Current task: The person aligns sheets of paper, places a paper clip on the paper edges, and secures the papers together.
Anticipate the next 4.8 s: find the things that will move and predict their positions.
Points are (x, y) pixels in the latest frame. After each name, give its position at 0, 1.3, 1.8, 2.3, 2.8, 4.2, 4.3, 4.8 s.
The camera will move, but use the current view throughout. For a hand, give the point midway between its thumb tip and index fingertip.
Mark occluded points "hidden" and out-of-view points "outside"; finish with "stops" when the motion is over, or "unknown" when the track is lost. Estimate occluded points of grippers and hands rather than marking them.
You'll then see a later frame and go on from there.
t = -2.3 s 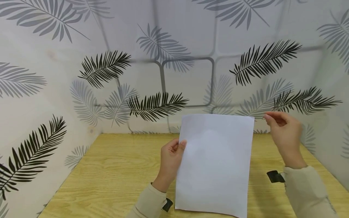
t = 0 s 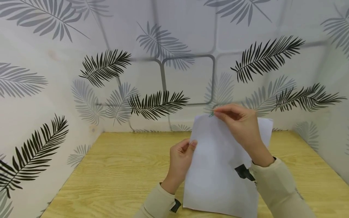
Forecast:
green paper clip: (212, 114) (211, 117) (212, 119) (209, 120) (206, 118) (205, 121) (204, 121) (201, 121)
right hand: (213, 113) (210, 113) (211, 114) (208, 117) (204, 119) (203, 120) (203, 120) (233, 119)

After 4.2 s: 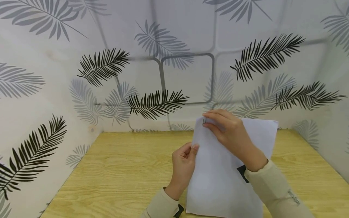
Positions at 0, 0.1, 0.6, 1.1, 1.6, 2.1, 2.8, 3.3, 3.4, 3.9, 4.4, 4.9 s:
stack of white paper sheets: (230, 167) (229, 167) (226, 165) (225, 164) (223, 162) (224, 162) (216, 158) (213, 156) (213, 156) (210, 155) (208, 151) (205, 152)
green paper clip: (204, 120) (204, 120) (200, 121) (199, 118) (197, 117) (197, 117) (191, 113) (188, 110) (189, 110) (186, 108) (181, 105) (178, 106)
left hand: (199, 143) (199, 143) (197, 143) (195, 142) (194, 140) (192, 139) (182, 142) (186, 149) (187, 150) (185, 150) (182, 146) (180, 145)
right hand: (203, 120) (203, 120) (233, 118) (253, 125) (243, 128) (243, 126) (237, 123) (233, 120) (233, 120) (231, 120) (226, 131) (225, 147)

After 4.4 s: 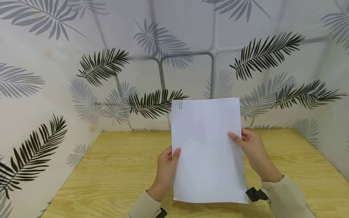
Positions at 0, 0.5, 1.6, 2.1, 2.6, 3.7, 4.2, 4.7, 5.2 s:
stack of white paper sheets: (208, 150) (205, 151) (202, 156) (203, 156) (204, 163) (203, 170) (203, 170) (201, 166) (200, 164)
green paper clip: (181, 104) (178, 106) (178, 114) (180, 115) (182, 122) (183, 135) stops
left hand: (182, 145) (180, 145) (178, 148) (179, 149) (179, 153) (179, 158) (177, 158) (177, 156) (176, 154)
right hand: (226, 130) (225, 146) (224, 150) (223, 152) (224, 157) (217, 164) (216, 167) (214, 165) (214, 163)

